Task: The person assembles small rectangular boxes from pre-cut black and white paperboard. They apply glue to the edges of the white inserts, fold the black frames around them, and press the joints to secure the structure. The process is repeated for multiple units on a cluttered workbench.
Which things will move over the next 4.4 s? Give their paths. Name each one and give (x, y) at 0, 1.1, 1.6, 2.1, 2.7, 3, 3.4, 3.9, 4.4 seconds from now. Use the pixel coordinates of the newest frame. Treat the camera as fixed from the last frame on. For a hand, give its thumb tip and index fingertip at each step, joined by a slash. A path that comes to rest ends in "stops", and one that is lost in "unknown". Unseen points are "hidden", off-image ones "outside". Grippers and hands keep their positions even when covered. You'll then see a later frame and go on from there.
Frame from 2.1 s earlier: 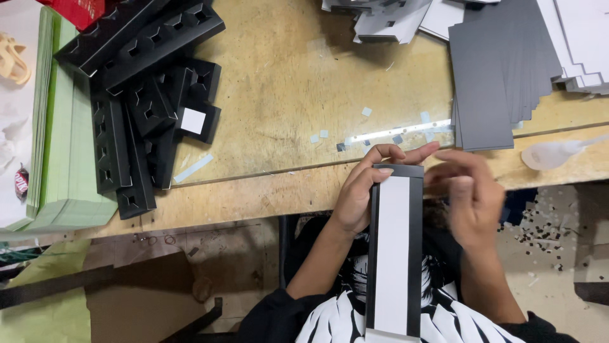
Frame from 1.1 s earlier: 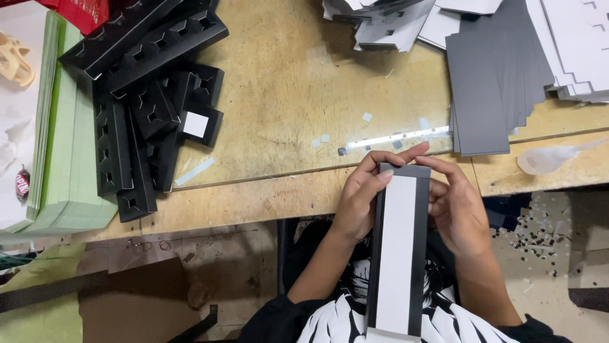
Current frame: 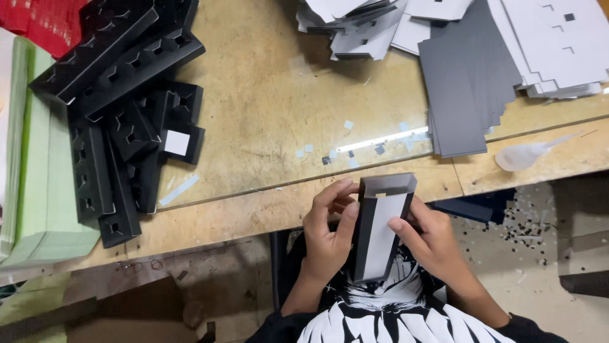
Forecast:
long black paperboard box with white insert: (383, 230) (379, 238) (381, 241) (382, 246) (382, 246) (382, 246) (382, 246) (380, 246) (378, 232)
left hand: (354, 209)/(348, 185) (372, 212)/(355, 188) (364, 207)/(369, 200) (369, 212)/(362, 198) (368, 212)/(368, 206) (365, 210)/(368, 206) (366, 212)/(369, 206) (367, 211)/(368, 203) (335, 167)/(349, 149)
right hand: (392, 223)/(397, 218) (387, 210)/(394, 185) (401, 207)/(384, 197) (398, 210)/(410, 195) (400, 207)/(400, 201) (399, 208)/(400, 202) (399, 210)/(400, 202) (402, 209)/(393, 202) (399, 160)/(404, 159)

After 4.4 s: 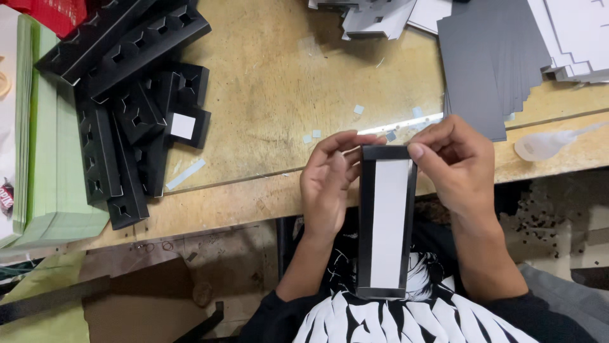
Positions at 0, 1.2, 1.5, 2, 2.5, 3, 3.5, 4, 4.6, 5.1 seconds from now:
long black paperboard box with white insert: (386, 222) (381, 259) (382, 257) (384, 258) (383, 257) (383, 256) (384, 257) (384, 257) (379, 259) (377, 259)
translucent glue bottle: hidden (551, 143) (527, 196) (472, 207) (464, 200) (492, 201) (510, 201) (520, 203) (552, 206) (574, 163)
left hand: (343, 154)/(358, 135) (350, 178)/(373, 183) (360, 192)/(375, 179) (367, 185)/(379, 178) (364, 184)/(377, 179) (363, 182)/(377, 178) (364, 184)/(377, 179) (362, 185)/(376, 180) (342, 184)/(357, 191) (340, 181)/(353, 194)
right hand: (410, 147)/(416, 146) (535, 136)/(548, 131) (541, 203)/(544, 183) (459, 197)/(465, 188) (447, 187)/(457, 180) (478, 182)/(487, 178) (497, 181)/(505, 179) (509, 187)/(515, 184) (548, 188)/(547, 191) (595, 165)/(568, 166)

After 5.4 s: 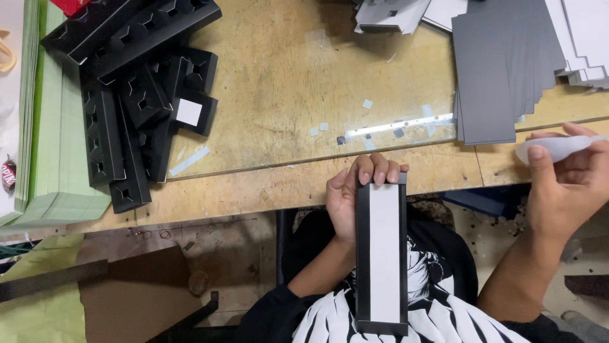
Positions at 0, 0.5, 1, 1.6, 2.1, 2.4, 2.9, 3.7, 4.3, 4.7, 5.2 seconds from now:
long black paperboard box with white insert: (383, 253) (382, 252) (382, 251) (382, 252) (384, 250) (384, 249) (384, 248) (385, 247) (360, 216) (415, 165) (400, 174)
translucent glue bottle: (554, 149) (537, 153) stops
left hand: (348, 173)/(362, 186) (348, 168)/(362, 183) (349, 166)/(360, 182) (351, 162)/(364, 177) (348, 166)/(370, 175) (345, 165)/(373, 169) (348, 165)/(375, 163) (351, 168)/(376, 160) (302, 164)/(290, 125) (277, 166)/(296, 150) (321, 165)/(320, 138)
right hand: (535, 139)/(566, 132) (582, 158)/(599, 159) (407, 179)/(405, 174) (403, 176)/(398, 176) (403, 179)/(406, 168) (401, 179)/(405, 168) (403, 177)/(399, 172) (435, 218)/(439, 213) (397, 268)/(386, 203) (443, 224)/(456, 176) (442, 211)/(455, 182)

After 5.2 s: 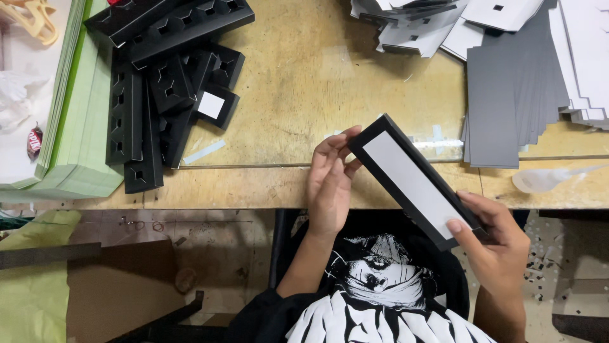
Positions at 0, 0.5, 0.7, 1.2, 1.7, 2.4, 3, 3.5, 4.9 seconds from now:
long black paperboard box with white insert: (415, 182) (354, 193) (358, 193) (360, 191) (364, 196) (372, 197) (376, 205) (380, 203) (368, 194)
left hand: (343, 164)/(343, 138) (317, 158)/(362, 135) (325, 162)/(381, 142) (346, 159)/(392, 150) (360, 175)/(384, 150) (366, 171)/(391, 146) (379, 184)/(399, 161) (385, 184)/(399, 144) (351, 168)/(389, 150)
right hand: (450, 223)/(465, 196) (373, 276)/(369, 228) (385, 210)/(382, 198) (367, 188)/(364, 176) (380, 165)/(375, 157) (400, 162)/(395, 157) (404, 154)/(406, 140) (404, 164)/(408, 137) (397, 180)/(406, 161)

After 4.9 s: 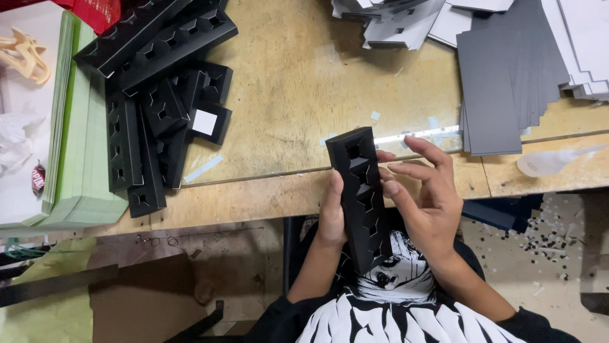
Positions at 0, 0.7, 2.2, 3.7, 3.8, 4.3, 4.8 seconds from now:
long black paperboard box with white insert: (361, 198) (378, 195) (360, 191) (355, 190) stops
left hand: (341, 175)/(378, 152) (357, 184)/(364, 155) (331, 183)/(341, 144) (320, 181)/(326, 144) (319, 180)/(325, 143) (319, 173)/(331, 142) (319, 172)/(328, 141)
right hand: (387, 182)/(394, 163) (385, 181)/(398, 147) (372, 196)/(383, 168) (364, 214)/(362, 197) (364, 216)/(364, 196) (369, 208)/(363, 198) (374, 204)/(371, 200)

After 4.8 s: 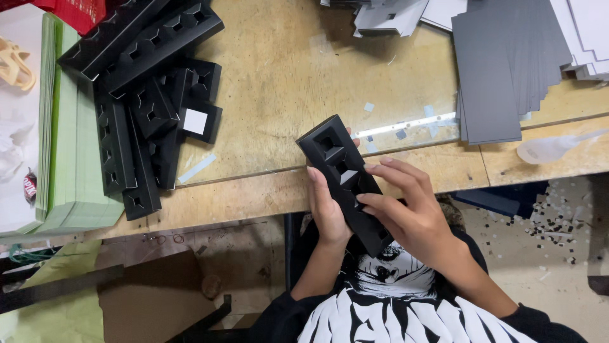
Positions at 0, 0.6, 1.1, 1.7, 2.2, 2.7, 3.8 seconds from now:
left hand: (310, 167)/(319, 135) (308, 173)/(316, 138) (315, 166)/(318, 139) (308, 167)/(322, 137) (300, 176)/(319, 142) (296, 179)/(320, 141) (296, 168)/(324, 136)
right hand: (367, 199)/(363, 195) (376, 201)/(380, 177) (378, 216)/(371, 216) (375, 213)/(369, 211) (362, 236)/(364, 212) (359, 229)/(361, 214) (389, 237)/(377, 231)

